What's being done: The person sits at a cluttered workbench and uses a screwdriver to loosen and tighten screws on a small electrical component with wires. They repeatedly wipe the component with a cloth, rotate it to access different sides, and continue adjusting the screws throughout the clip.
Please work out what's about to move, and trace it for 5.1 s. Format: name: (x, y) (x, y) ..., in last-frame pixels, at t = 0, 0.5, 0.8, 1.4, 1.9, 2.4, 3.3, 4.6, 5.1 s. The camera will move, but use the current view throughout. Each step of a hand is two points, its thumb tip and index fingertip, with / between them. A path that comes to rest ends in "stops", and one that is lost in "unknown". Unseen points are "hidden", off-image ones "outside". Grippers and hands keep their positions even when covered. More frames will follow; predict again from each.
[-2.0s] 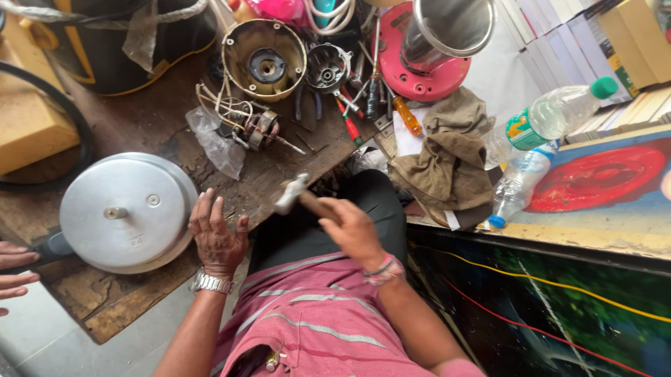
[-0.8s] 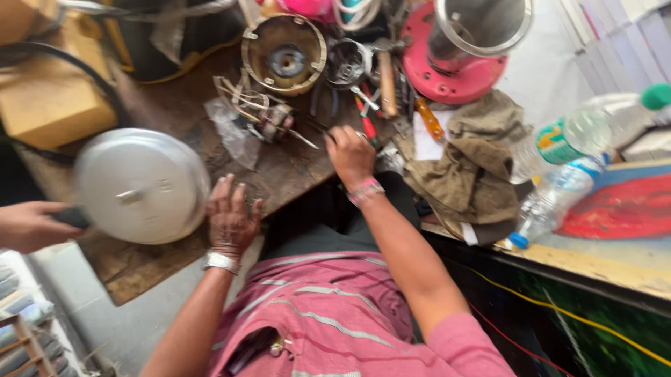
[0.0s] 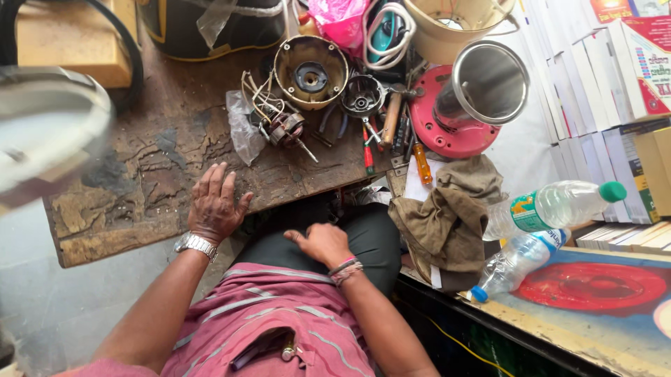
small electric motor with wires: (284, 126) (284, 126) (284, 126) (284, 126) (284, 126) (284, 126) (275, 131) (262, 127) (257, 121)
left hand: (250, 193)/(232, 171) (252, 193)/(234, 171) (252, 193)/(232, 172) (248, 193)/(226, 170) (247, 201)/(229, 179) (247, 197)/(229, 173) (292, 127)/(269, 77) (272, 126)/(229, 91) (265, 138)/(231, 91)
right hand: (286, 234)/(311, 246) (282, 266)/(293, 273) (291, 276)/(314, 287) (307, 224)/(307, 225) (306, 185)/(306, 187) (307, 166)/(316, 157) (294, 160)/(298, 160) (298, 145)/(299, 169) (290, 153)/(291, 168)

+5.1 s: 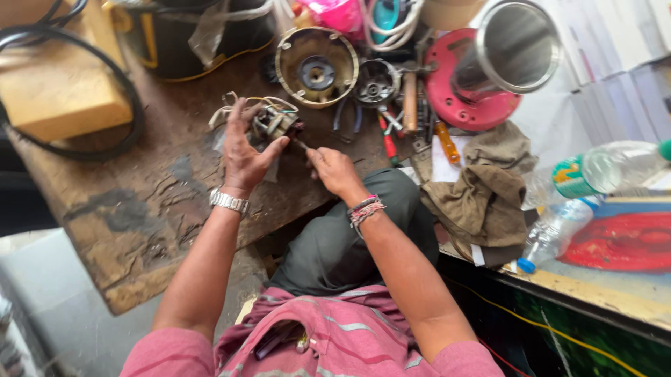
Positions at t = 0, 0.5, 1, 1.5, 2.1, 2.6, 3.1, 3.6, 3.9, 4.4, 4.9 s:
small electric motor with wires: (275, 125) (284, 125) (285, 128) (285, 129) (284, 130) (288, 130) (285, 129) (287, 127) (278, 138) (280, 134) (279, 128)
large khaki cleaning cloth: (475, 204) (475, 204) (475, 204) (475, 204) (475, 204) (475, 204) (475, 204) (475, 204) (475, 204) (468, 199) (416, 203)
left hand: (286, 141)/(243, 98) (298, 144)/(265, 103) (298, 149)/(268, 107) (298, 150)/(269, 108) (296, 151)/(272, 108) (301, 147)/(273, 114) (293, 152)/(257, 125) (295, 153)/(278, 106) (284, 159)/(279, 113) (290, 155)/(277, 109) (290, 150)/(278, 105)
right hand: (311, 150)/(313, 165) (319, 155)/(326, 154) (318, 165)/(328, 158) (319, 162)/(325, 159) (314, 165)/(326, 162) (315, 160)/(323, 152) (313, 161)/(321, 154) (299, 177)/(305, 165) (297, 168)/(300, 161) (483, 184)/(491, 177) (441, 166)/(441, 157)

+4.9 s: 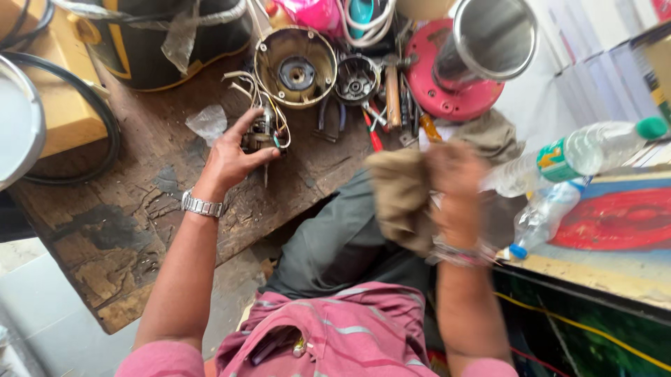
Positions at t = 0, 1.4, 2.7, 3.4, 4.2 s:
large khaki cleaning cloth: (404, 199) (374, 173) (375, 167) (358, 169) (361, 170)
left hand: (275, 154)/(259, 110) (271, 161)/(268, 111) (270, 156)/(268, 109) (255, 159)/(250, 111) (255, 167)/(246, 120)
right hand: (427, 160)/(426, 151) (304, 146)/(284, 130) (298, 142)/(289, 133) (325, 143)/(320, 125) (262, 186)/(284, 182)

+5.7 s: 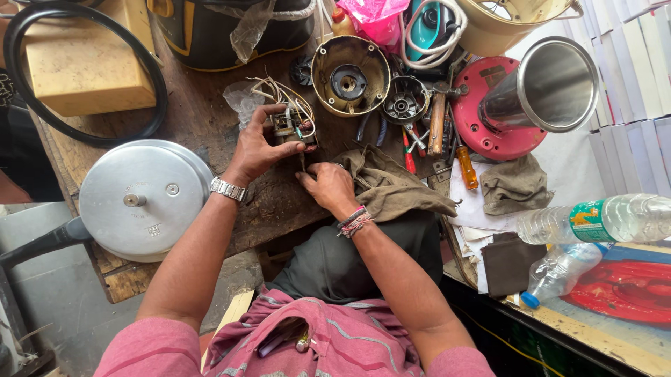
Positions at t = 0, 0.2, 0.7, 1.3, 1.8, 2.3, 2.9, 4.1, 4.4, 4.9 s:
small electric motor with wires: (294, 126) (294, 128) (292, 124) (293, 125) (292, 129) (284, 135) (282, 130) (290, 135) (288, 134) (303, 130)
left hand: (304, 147)/(285, 106) (304, 149)/(286, 107) (303, 141)/(285, 100) (305, 142)/(287, 103) (305, 151)/(286, 109) (286, 159)/(274, 110) (292, 151)/(271, 106) (294, 156)/(278, 115) (293, 160)/(274, 112) (312, 159)/(292, 109)
right hand: (298, 175)/(308, 176) (297, 176)/(311, 177) (298, 174)/(308, 183) (319, 161)/(330, 166) (302, 162)/(305, 164) (296, 171)/(306, 170) (280, 160)/(277, 163) (292, 163)/(289, 164) (309, 172)/(295, 172) (308, 165)/(305, 163)

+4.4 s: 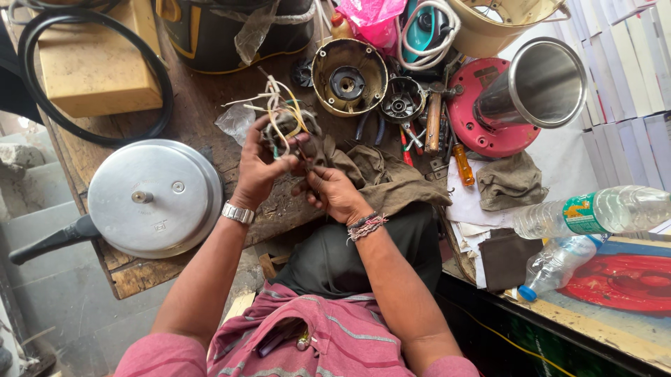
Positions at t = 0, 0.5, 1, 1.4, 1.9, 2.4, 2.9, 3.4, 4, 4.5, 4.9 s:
small electric motor with wires: (290, 136) (305, 132) (300, 142) (300, 139) (300, 141) (297, 143) (297, 142) (299, 140) (297, 142) (299, 139) (304, 138)
large khaki cleaning cloth: (385, 181) (385, 181) (387, 185) (368, 171) (383, 173) (384, 172) (384, 172) (384, 172) (384, 171) (386, 172) (365, 166)
left hand: (295, 160)/(277, 115) (313, 159)/(294, 112) (307, 167)/(292, 123) (304, 159)/(292, 117) (310, 162)/(296, 120) (307, 162)/(296, 124) (309, 163)/(297, 121) (309, 164)/(298, 123) (312, 164)/(297, 121) (309, 159)/(297, 117) (306, 161)/(295, 122)
right hand: (310, 172)/(298, 174) (310, 166)/(306, 164) (337, 171)/(350, 141) (366, 140)/(364, 126) (320, 138)/(309, 134) (318, 141)/(313, 137) (318, 148)/(300, 135) (319, 142)/(319, 136) (316, 149)/(300, 135) (322, 140)/(316, 133) (380, 145)/(371, 141)

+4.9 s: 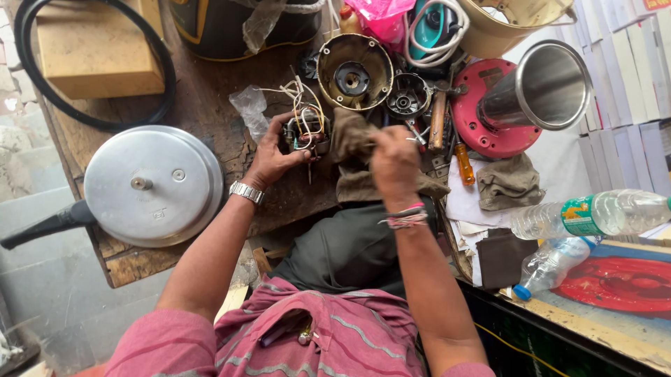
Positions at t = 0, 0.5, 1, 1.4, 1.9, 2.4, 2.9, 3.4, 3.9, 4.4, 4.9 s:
large khaki cleaning cloth: (367, 162) (382, 156) (382, 156) (382, 156) (382, 156) (382, 156) (382, 156) (372, 161) (371, 174) (372, 173) (375, 169)
left hand: (308, 155)/(298, 115) (305, 155)/(294, 113) (313, 162)/(304, 112) (316, 163)/(303, 112) (310, 160)/(297, 109) (306, 156)/(298, 108) (311, 163)/(305, 119) (316, 163)/(311, 120) stops
right hand: (382, 142)/(373, 138) (313, 173)/(316, 166) (312, 172)/(303, 174) (312, 169)/(308, 169) (309, 171)/(304, 170) (313, 170)/(311, 161) (393, 130)/(400, 126) (379, 127)/(384, 122) (336, 161)/(329, 138) (328, 164)/(319, 133) (342, 153)/(330, 132)

